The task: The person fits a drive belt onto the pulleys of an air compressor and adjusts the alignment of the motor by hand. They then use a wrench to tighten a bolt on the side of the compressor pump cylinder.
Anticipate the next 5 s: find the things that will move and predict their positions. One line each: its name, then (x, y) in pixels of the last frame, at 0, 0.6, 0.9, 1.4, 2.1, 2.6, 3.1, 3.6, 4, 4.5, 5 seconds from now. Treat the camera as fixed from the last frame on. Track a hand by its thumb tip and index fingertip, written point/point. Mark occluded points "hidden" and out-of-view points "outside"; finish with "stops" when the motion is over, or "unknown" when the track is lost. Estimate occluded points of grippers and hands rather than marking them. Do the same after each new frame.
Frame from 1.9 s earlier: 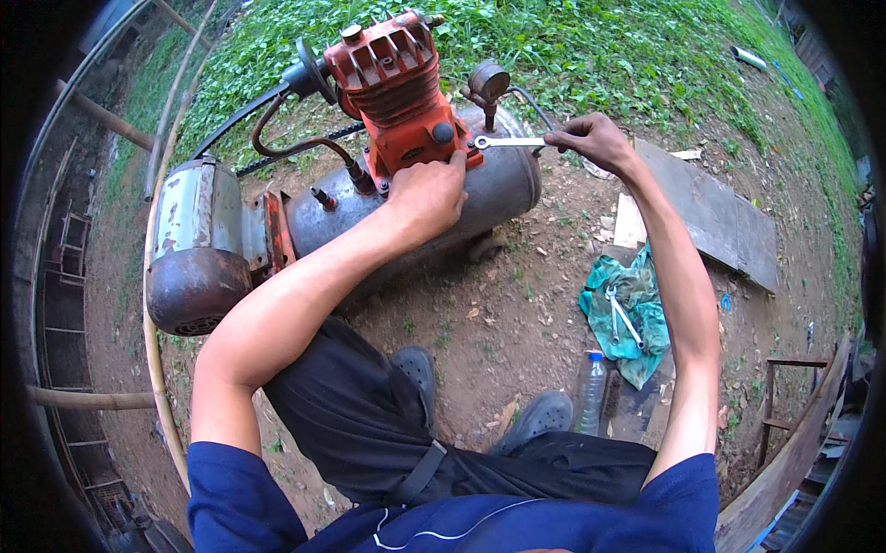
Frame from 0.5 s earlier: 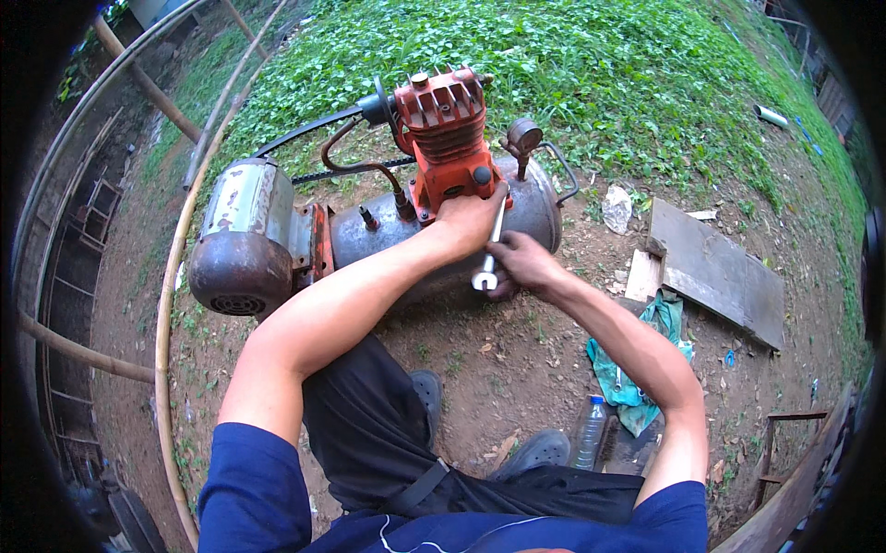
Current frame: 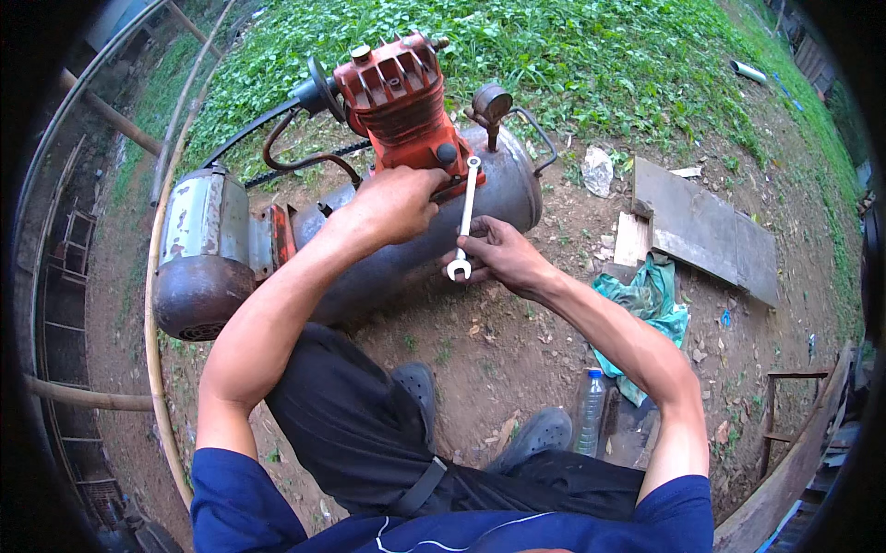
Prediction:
large silver combination wrench: (467, 217) (458, 215) (460, 208) (526, 169) (506, 146) (511, 154) (455, 215) (485, 205) (524, 155) (505, 149) (495, 143)
left hand: (429, 207)/(437, 181) (475, 211)/(454, 202) (474, 188)/(476, 199) (477, 230)/(473, 197) (464, 215)/(460, 163) (466, 216)/(464, 164) (452, 202)/(470, 163) (443, 197)/(463, 163) (452, 212)/(462, 167) (461, 213)/(462, 161) (471, 208)/(460, 166)
right hand: (457, 236)/(455, 236) (438, 234)/(436, 232) (438, 233)/(436, 230) (535, 184)/(538, 180) (520, 146)/(519, 134) (527, 158)/(527, 147) (444, 236)/(446, 237) (493, 242)/(488, 234) (540, 156)/(552, 163) (518, 143)/(534, 136) (499, 134)/(527, 130)

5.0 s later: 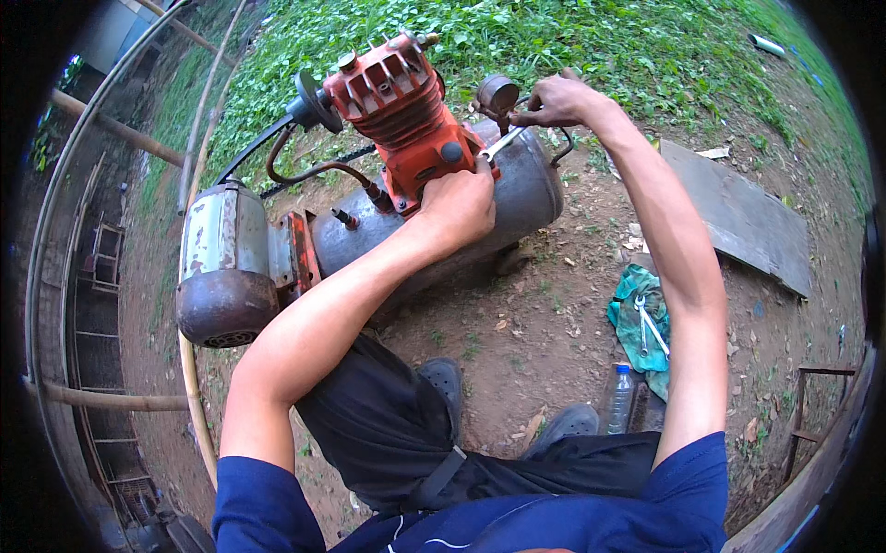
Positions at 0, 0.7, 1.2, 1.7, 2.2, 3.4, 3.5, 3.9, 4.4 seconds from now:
large silver combination wrench: (511, 135) (515, 137) (521, 146) (527, 177) (469, 201) (526, 138) (520, 149) (508, 141) (514, 144)
left hand: (488, 205)/(474, 162) (490, 206)/(471, 165) (484, 206)/(469, 159) (474, 209)/(472, 157) (454, 194)/(457, 183) (469, 205)/(471, 156) (468, 205)/(469, 155) (477, 206)/(474, 162) (477, 208)/(472, 160)
right hand: (513, 126)/(543, 119) (527, 110)/(546, 119) (539, 121)/(563, 132) (538, 180)/(552, 189) (442, 228)/(445, 218) (537, 141)/(552, 138) (532, 144)/(547, 138) (517, 133)/(541, 121) (528, 140)/(542, 131)

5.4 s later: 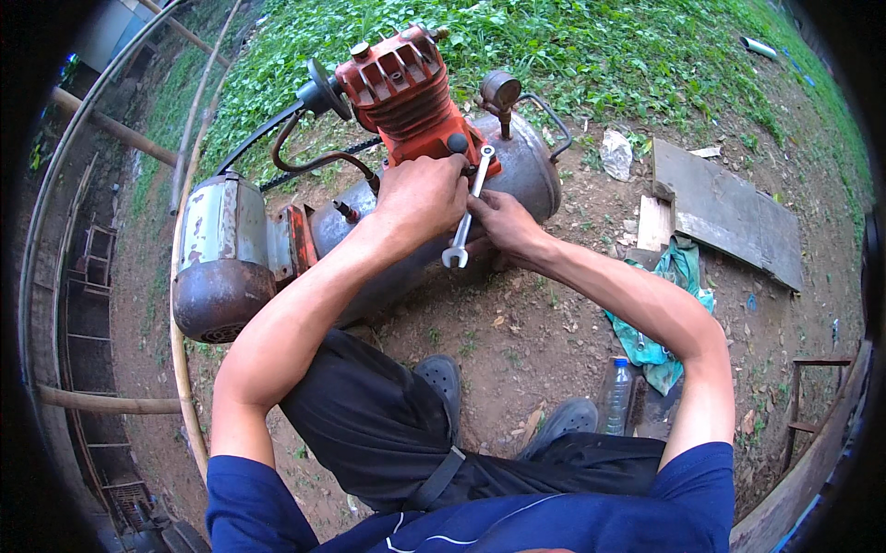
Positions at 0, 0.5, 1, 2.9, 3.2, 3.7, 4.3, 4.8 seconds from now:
large silver combination wrench: (471, 205) (539, 141) (521, 141) (529, 140) (512, 142) (515, 146) (517, 175) (527, 185)
left hand: (458, 184)/(455, 174) (469, 200)/(468, 169) (469, 204)/(474, 155) (466, 199)/(474, 156) (465, 199)/(474, 153) (469, 195)/(476, 157) (459, 188)/(456, 171) (412, 166)/(379, 133)
right hand: (464, 196)/(456, 208) (549, 150)/(550, 149) (529, 141)/(543, 133) (537, 140)/(545, 135) (522, 137)/(536, 131) (521, 143)/(541, 142) (515, 177)/(519, 199) (532, 185)/(528, 204)

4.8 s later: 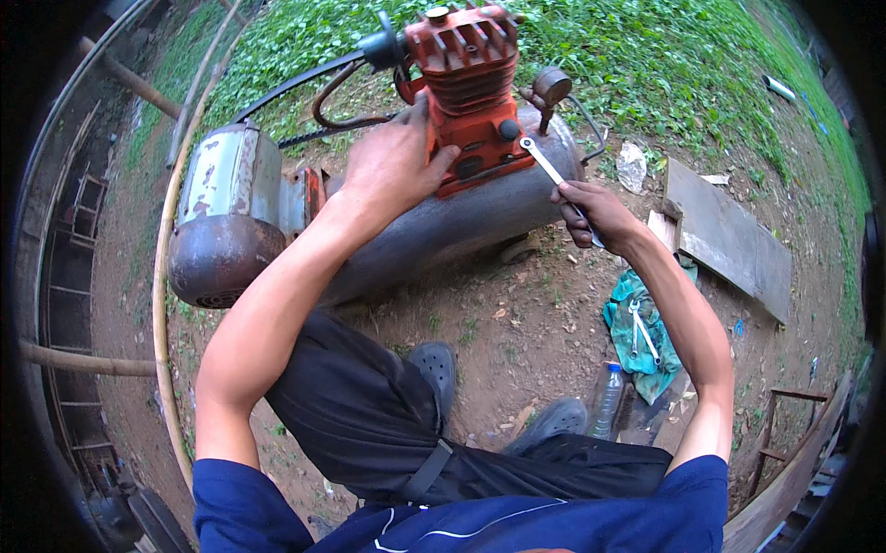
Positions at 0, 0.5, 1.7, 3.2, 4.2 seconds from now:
large silver combination wrench: (559, 184) (545, 201) (671, 343) (634, 385) hidden
small shiny silver wrench: (647, 337) (647, 337) (647, 337) (654, 329) (372, 236)
left hand: (457, 145)/(425, 107) (466, 145)/(438, 104) (599, 289)/(575, 279) (529, 283)/(525, 260) (401, 345)/(384, 331)
right hand: (564, 185)/(557, 202) (546, 195)/(536, 212) (660, 355)/(663, 361) (651, 338)/(655, 335) (390, 247)/(391, 229)

